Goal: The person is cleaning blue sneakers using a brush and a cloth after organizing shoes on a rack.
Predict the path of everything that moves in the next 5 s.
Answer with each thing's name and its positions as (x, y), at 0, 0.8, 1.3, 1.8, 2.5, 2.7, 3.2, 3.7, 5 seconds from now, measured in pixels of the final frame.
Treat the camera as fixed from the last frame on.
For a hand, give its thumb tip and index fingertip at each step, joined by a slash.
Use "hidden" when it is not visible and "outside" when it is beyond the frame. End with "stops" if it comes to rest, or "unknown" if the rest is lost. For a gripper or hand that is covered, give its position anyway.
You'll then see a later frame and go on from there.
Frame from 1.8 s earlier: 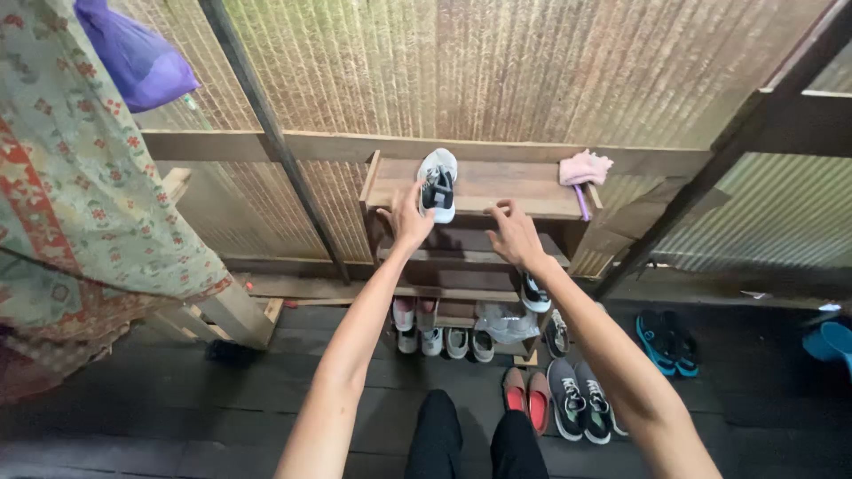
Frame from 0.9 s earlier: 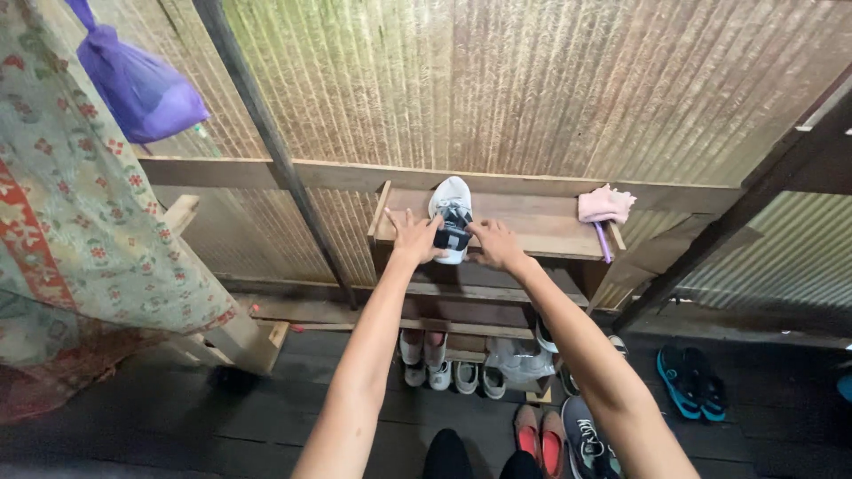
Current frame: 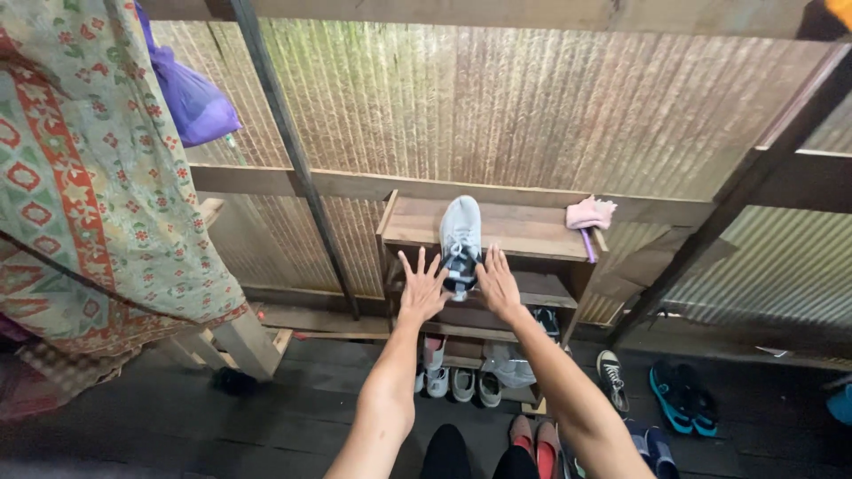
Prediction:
light gray and black sneaker: (461, 246) (486, 336) (500, 350) (515, 328) (514, 313) (511, 316) (517, 321) (515, 314) (515, 314)
left hand: (452, 293)/(443, 272) (477, 383)/(471, 361) (496, 390)/(489, 367) (508, 361)/(503, 347) (508, 332)/(510, 313) (505, 336)/(509, 316) (511, 334)/(511, 322) (514, 334)/(512, 319) (566, 344)/(570, 315)
right hand: (476, 293)/(482, 270) (492, 385)/(502, 360) (512, 396)/(519, 372) (529, 358)/(533, 347) (517, 335)/(525, 317) (517, 330)/(524, 316) (535, 325)/(540, 318) (548, 337)/(553, 310) (663, 388)/(660, 356)

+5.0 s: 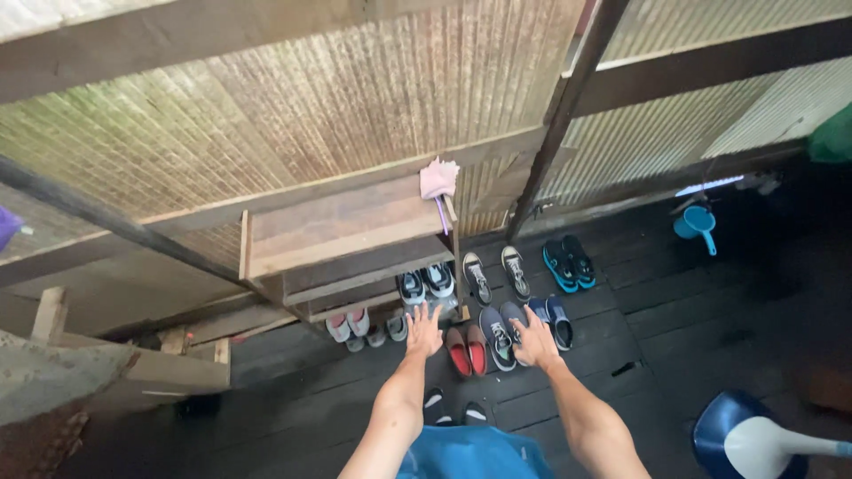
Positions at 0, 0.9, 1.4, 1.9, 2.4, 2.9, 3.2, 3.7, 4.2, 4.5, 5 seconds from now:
left hand: (441, 332)/(440, 304) (433, 339)/(432, 311) (458, 347)/(444, 325) (476, 360)/(459, 342) (482, 365)/(467, 357) (518, 365)/(503, 351) (550, 365)/(538, 345) (608, 348)/(587, 336) (581, 338)/(564, 341) (560, 321)/(543, 321) (546, 338)/(547, 324)
right hand: (513, 346)/(509, 319) (507, 333)/(502, 310) (540, 351)/(530, 331) (568, 361)/(555, 343) (584, 376)/(572, 358) (607, 382)/(594, 362) (627, 360)/(616, 341) (674, 344)/(657, 328) (638, 342)/(622, 325) (602, 335)/(592, 321) (583, 332)/(570, 319)

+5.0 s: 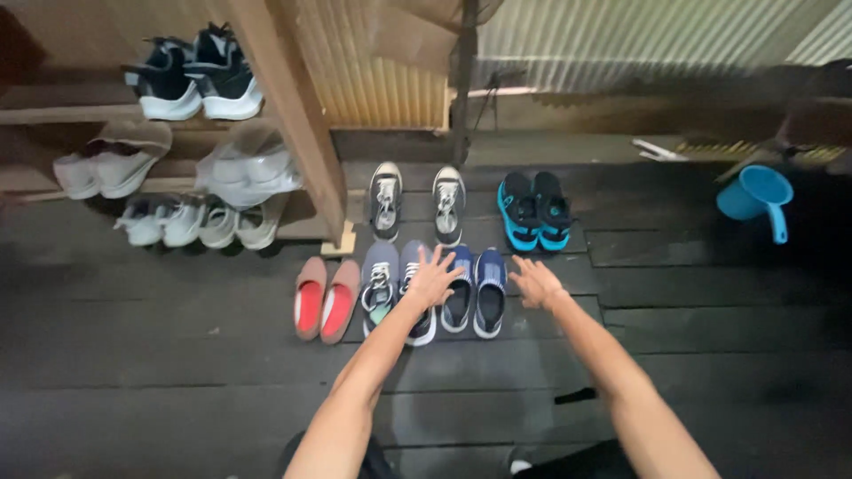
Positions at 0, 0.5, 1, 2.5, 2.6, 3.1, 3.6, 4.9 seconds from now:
blue slip-on sneaker: (490, 293) (490, 293) (480, 288) (481, 314) (483, 322) (481, 329) (359, 385) outside
left hand: (450, 292)/(461, 268) (483, 299)/(468, 278) (475, 331)/(476, 308) (471, 348)/(465, 325) (472, 360)/(466, 333) (465, 471)/(438, 381) outside unknown
right hand: (527, 302)/(511, 275) (511, 318)/(505, 292) (490, 325)/(489, 309) (487, 355)/(501, 339) (491, 365)/(506, 349) (511, 455)/(542, 399) outside unknown

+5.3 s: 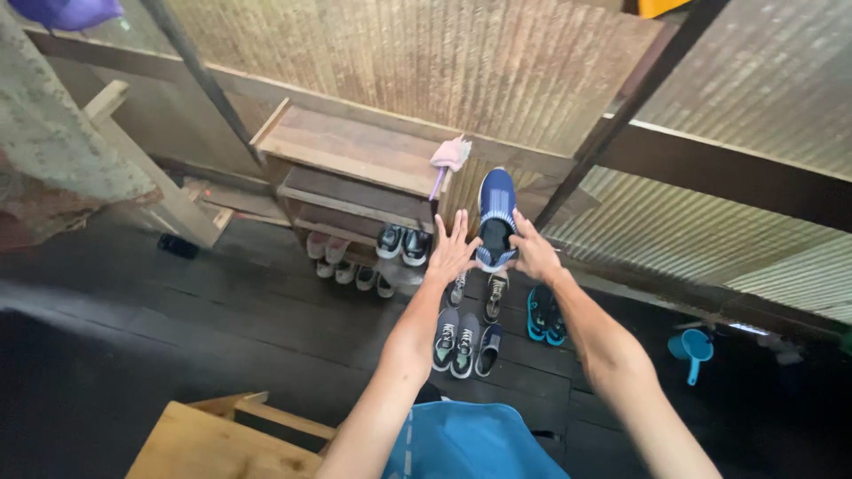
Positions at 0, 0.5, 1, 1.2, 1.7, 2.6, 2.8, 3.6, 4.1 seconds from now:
blue slip-on sneaker: (497, 220) (456, 180) (410, 168) (402, 164) (397, 161) (393, 170) stops
left hand: (480, 265)/(477, 239) (427, 214)/(425, 190) (369, 192)/(373, 170) (367, 191)/(369, 169) (362, 183)/(362, 159) (358, 180)/(357, 156) (359, 181)/(359, 156) (365, 191)/(361, 166) (406, 247)/(408, 226)
right hand: (505, 267)/(514, 246) (462, 220)/(462, 198) (407, 198)/(402, 171) (398, 191)/(392, 169) (385, 182)/(389, 163) (390, 192)/(392, 172) (386, 190)/(386, 166) (382, 194)/(388, 171) (429, 255)/(433, 233)

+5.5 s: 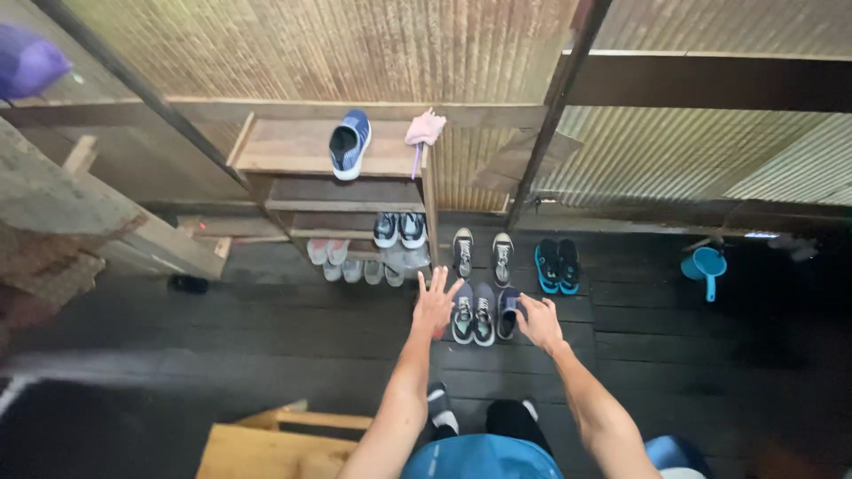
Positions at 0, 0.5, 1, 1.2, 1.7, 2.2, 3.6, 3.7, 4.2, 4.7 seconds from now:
blue slip-on sneaker: (507, 313) (507, 313) (507, 313) (507, 313) (507, 313) (514, 313) (517, 319) (517, 320) (516, 316) (525, 314)
left hand: (453, 304)/(462, 279) (513, 320)/(519, 297) (523, 321)/(520, 303) (507, 320)/(503, 311) (508, 333)/(512, 324) (511, 333)/(512, 328) (510, 336)/(508, 327) (511, 336)/(509, 328) (513, 333)/(508, 325) (521, 332)/(518, 324)
right hand: (516, 312)/(515, 297) (570, 318)/(564, 306) (544, 319)/(541, 314) (534, 322)/(530, 315) (529, 323)/(525, 321) (522, 329)/(521, 324) (517, 339)/(524, 328) (517, 339)/(524, 328) (517, 335)/(525, 324) (527, 336)/(536, 324)

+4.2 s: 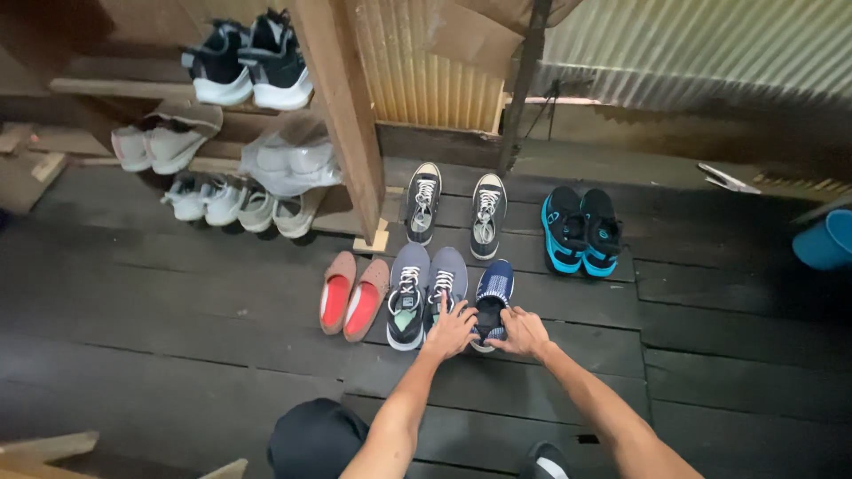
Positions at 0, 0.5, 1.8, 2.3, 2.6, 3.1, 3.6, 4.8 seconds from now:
blue slip-on sneaker: (491, 305) (506, 269) hidden hidden hidden hidden hidden hidden
right hand: (488, 343)/(506, 322) (502, 348)/(526, 322) unknown

